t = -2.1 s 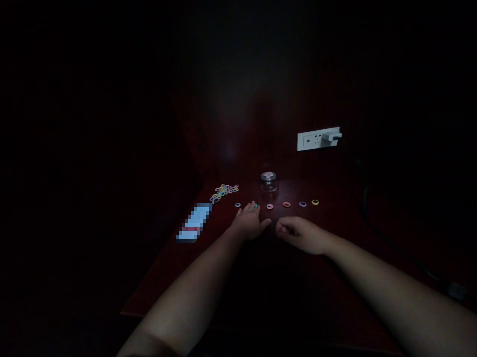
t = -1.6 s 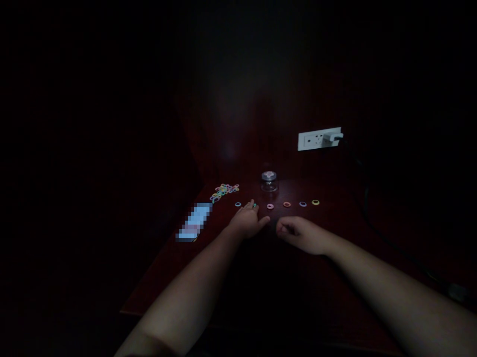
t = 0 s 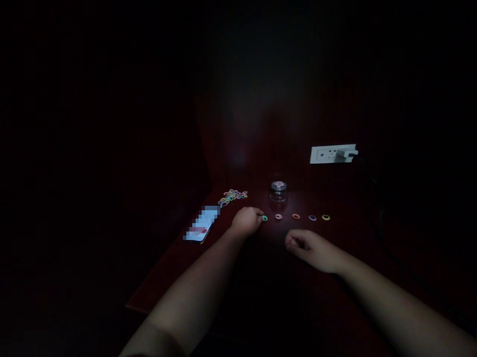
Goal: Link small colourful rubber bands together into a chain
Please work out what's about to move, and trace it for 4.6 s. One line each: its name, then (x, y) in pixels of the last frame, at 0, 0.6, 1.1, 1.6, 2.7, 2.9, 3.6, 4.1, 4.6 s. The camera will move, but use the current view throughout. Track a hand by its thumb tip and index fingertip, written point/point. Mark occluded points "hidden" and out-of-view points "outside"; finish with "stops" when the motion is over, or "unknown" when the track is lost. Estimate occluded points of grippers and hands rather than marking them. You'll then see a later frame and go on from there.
left hand: (262, 218)/(264, 214) (246, 208)/(232, 204) (243, 209)/(234, 209) (239, 201)/(242, 198) (292, 230)/(291, 223) (292, 229)/(291, 221) (290, 229)/(289, 228) (286, 225)/(286, 225) (287, 230)/(285, 228)
right hand: (287, 246)/(290, 250) (286, 247)/(291, 251) (286, 247)/(290, 251) (286, 246)/(290, 251) (294, 225)/(297, 229) (293, 227)/(296, 231) (287, 232)/(293, 236) (286, 231)/(290, 235) (287, 231)/(291, 230)

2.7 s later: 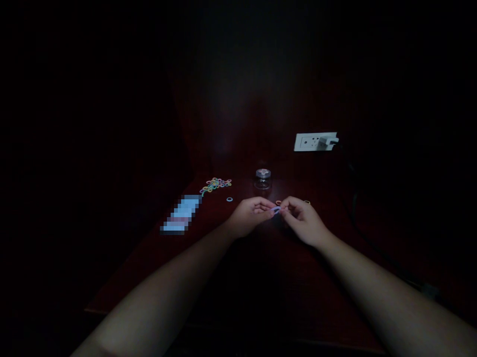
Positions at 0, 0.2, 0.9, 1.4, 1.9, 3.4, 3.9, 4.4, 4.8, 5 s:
left hand: (277, 215)/(275, 208) (277, 214)/(276, 206) (274, 214)/(273, 213) (271, 211)/(271, 211) (272, 215)/(270, 214) (270, 210)/(269, 211) (271, 212)/(269, 213) (270, 212)/(268, 216) stops
right hand: (279, 210)/(282, 214) (278, 212)/(281, 216) (272, 217)/(277, 221) (271, 216)/(275, 220) (272, 216)/(275, 215) (275, 211)/(277, 214) (274, 211)/(276, 215) (277, 209)/(281, 214) (274, 216)/(271, 210) (274, 215)/(271, 213)

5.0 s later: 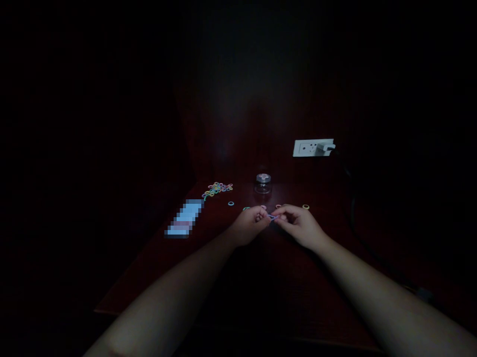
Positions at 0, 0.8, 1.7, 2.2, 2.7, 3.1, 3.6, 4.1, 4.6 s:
right hand: (274, 219)/(272, 217) (274, 219)/(273, 221) (275, 218)/(273, 221) (275, 219)/(274, 224) (274, 221)/(276, 226) (276, 217)/(280, 224) (273, 221)/(275, 224) stops

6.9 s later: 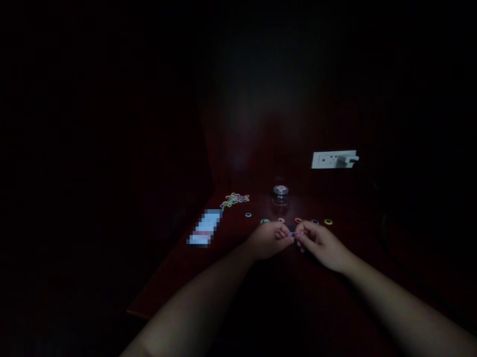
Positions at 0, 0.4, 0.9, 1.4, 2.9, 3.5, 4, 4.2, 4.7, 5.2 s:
left hand: (294, 240)/(292, 241) (292, 239)/(291, 242) (294, 238)/(292, 239) (292, 233)/(292, 234) (293, 234)/(294, 227) (294, 234)/(292, 226) (293, 235)/(292, 233) stops

